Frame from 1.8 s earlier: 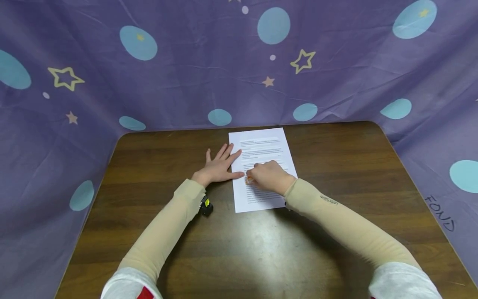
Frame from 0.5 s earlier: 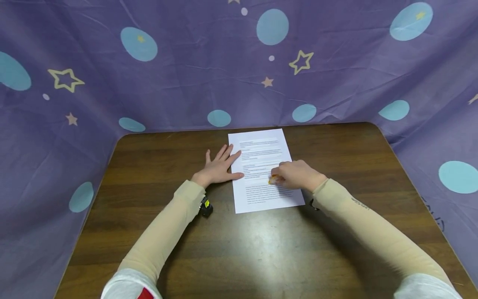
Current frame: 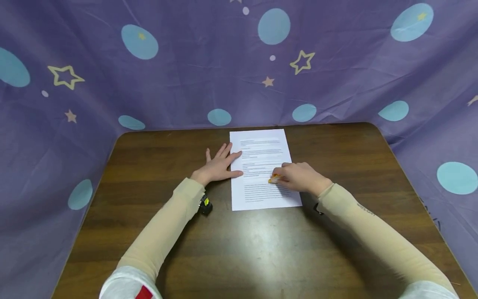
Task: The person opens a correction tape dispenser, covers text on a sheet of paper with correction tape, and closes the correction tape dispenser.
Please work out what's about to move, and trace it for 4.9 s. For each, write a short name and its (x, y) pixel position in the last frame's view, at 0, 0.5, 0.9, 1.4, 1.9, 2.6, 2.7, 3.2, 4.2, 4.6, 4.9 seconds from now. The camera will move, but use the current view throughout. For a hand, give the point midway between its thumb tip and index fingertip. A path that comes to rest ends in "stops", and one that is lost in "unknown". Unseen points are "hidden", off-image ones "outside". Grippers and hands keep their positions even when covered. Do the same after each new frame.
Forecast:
orange correction tape dispenser: (274, 179) (260, 180) (250, 181) (251, 181) (262, 180) (282, 179) (285, 178) (296, 177) (274, 178) stops
right hand: (270, 181) (259, 183) (248, 183) (251, 183) (262, 182) (280, 181) (284, 180) (294, 178) (273, 181) stops

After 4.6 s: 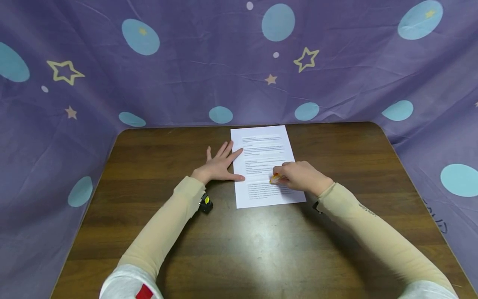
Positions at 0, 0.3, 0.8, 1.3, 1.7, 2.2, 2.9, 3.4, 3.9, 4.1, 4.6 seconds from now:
orange correction tape dispenser: (274, 178) (275, 178) (274, 180) (283, 179) (293, 178) (297, 177) (297, 177) (297, 177) (280, 176) (274, 179) (267, 182)
right hand: (273, 181) (273, 181) (273, 182) (283, 180) (293, 178) (297, 177) (297, 178) (296, 180) (279, 180) (272, 183) (264, 184)

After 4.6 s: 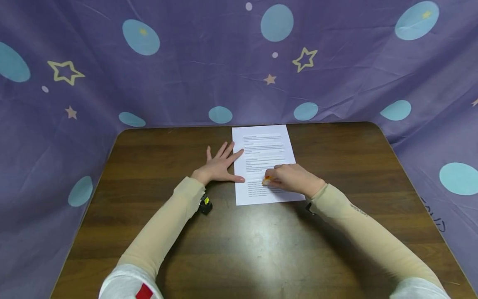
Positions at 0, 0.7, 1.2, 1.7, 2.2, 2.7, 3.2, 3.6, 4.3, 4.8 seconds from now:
orange correction tape dispenser: (267, 181) (266, 181) (276, 180) (289, 179) (296, 178) (295, 179) (282, 179) (269, 181) stops
right hand: (264, 184) (264, 184) (274, 182) (289, 180) (294, 179) (293, 181) (279, 182) (267, 184) stops

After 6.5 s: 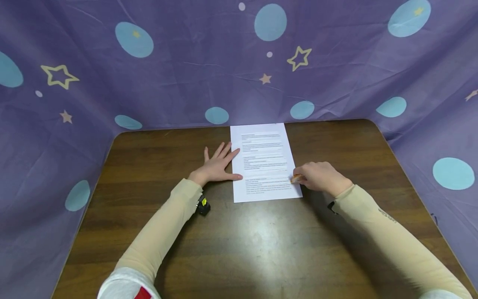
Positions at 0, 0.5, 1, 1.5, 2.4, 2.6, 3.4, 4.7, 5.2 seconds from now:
orange correction tape dispenser: (295, 179) (277, 179) (271, 182) (272, 183) (294, 181) (294, 180) (281, 183) (249, 187) (252, 186)
right hand: (294, 182) (276, 181) (270, 186) (272, 186) (291, 183) (292, 183) (280, 185) (249, 188) (252, 188)

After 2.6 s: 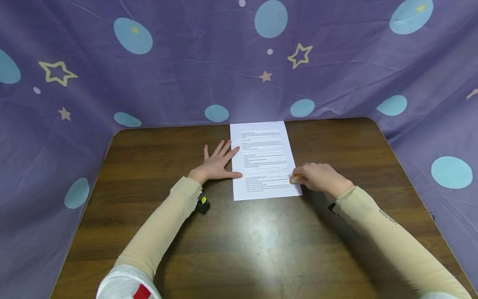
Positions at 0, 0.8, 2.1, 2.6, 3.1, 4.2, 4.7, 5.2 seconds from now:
orange correction tape dispenser: (294, 179) (281, 181) (249, 185) (251, 184) (261, 183) (260, 185) (262, 185) (266, 185)
right hand: (292, 181) (279, 183) (248, 186) (252, 187) (260, 185) (260, 186) (261, 187) (265, 186)

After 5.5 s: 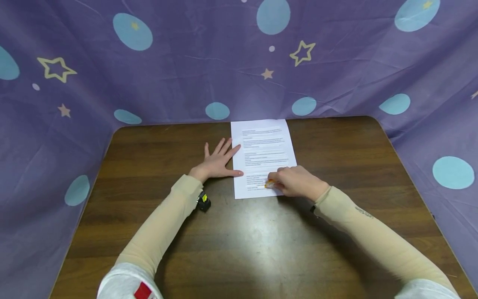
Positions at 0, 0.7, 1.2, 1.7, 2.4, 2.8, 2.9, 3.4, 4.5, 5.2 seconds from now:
orange correction tape dispenser: (270, 184) (277, 183) (281, 183) (287, 183) (294, 182) (297, 182) (297, 182) (299, 181) (286, 181) (257, 187)
right hand: (270, 185) (276, 184) (280, 184) (286, 183) (293, 182) (296, 182) (296, 181) (298, 181) (286, 182) (257, 189)

